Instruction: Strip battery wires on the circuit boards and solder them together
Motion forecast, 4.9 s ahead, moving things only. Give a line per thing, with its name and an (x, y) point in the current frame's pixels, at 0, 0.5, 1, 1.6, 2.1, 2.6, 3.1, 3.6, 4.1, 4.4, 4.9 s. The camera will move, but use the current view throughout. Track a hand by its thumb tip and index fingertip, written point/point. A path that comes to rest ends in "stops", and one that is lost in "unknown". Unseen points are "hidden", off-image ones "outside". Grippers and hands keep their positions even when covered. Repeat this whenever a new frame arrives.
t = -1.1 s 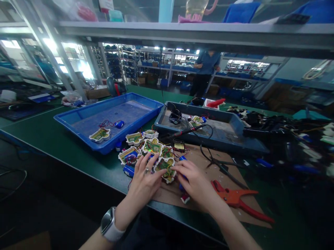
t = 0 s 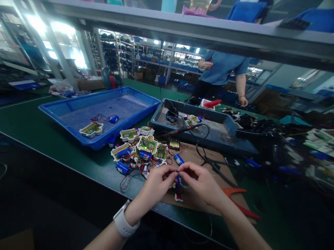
left hand: (178, 173)/(183, 173) (175, 181)/(179, 184) (176, 183)/(180, 181) (175, 178)/(173, 181) (176, 181)/(174, 184) (176, 178)/(175, 180) (177, 180)/(176, 182) (173, 182)/(177, 185) (174, 182)/(173, 186) (173, 185)/(173, 190) (172, 178)/(173, 182)
right hand: (180, 173)/(177, 174) (178, 180)/(177, 176) (178, 182)/(182, 181) (179, 182)/(175, 172) (182, 184)/(175, 177) (184, 184)/(177, 174) (179, 181)/(174, 175) (178, 178)/(175, 180) (181, 184)/(174, 181) (192, 188)/(182, 180) (248, 212)/(233, 191)

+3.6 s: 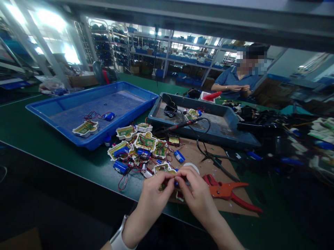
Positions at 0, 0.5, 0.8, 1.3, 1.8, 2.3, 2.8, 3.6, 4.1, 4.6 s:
orange and red wire stripper: (225, 191) (225, 191) (225, 191) (229, 194) (208, 204) (205, 205) (204, 202) (205, 196) (223, 203) (246, 196)
left hand: (173, 180)/(177, 183) (173, 181)/(173, 185) (173, 184)/(173, 189) (172, 176)/(172, 180) (174, 185)/(179, 184) (172, 185)/(178, 183) (171, 185)/(178, 182) (174, 185)/(180, 183) (174, 172)/(172, 172) (154, 172)/(153, 172)
right hand: (177, 176)/(175, 179) (181, 182)/(173, 180) (192, 186)/(182, 178) (250, 206)/(235, 185) (225, 244)/(199, 230) outside/(200, 236) (221, 244)/(203, 235) (215, 236)/(209, 235) (227, 243)/(202, 222) (242, 215)/(233, 211)

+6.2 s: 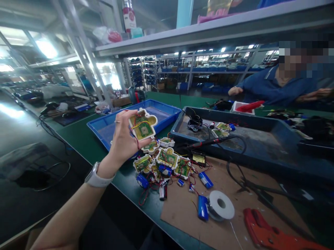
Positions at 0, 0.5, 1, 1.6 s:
white-framed circuit board with wired blue battery: (142, 126) (151, 143) stops
left hand: (152, 139)/(140, 114) (141, 151)/(144, 143) (156, 207)/(170, 204) (189, 182)/(190, 182)

